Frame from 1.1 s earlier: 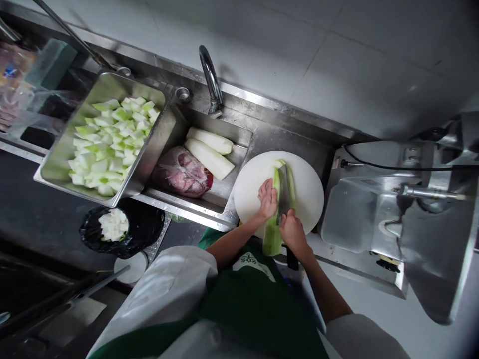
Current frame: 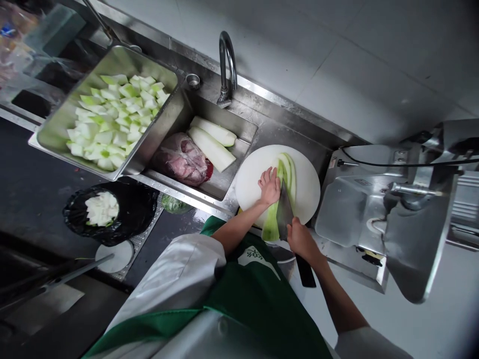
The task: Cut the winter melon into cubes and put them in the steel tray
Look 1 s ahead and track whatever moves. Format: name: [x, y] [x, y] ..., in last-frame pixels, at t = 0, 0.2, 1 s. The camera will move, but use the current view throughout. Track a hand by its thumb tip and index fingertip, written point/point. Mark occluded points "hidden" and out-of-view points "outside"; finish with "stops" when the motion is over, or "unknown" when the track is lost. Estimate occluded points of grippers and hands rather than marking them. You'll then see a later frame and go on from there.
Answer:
kitchen knife with black handle: [287, 222] [281, 220] [278, 234]
right hand: [289, 223]/[288, 223] [282, 228]/[281, 228] [281, 242]/[280, 241]

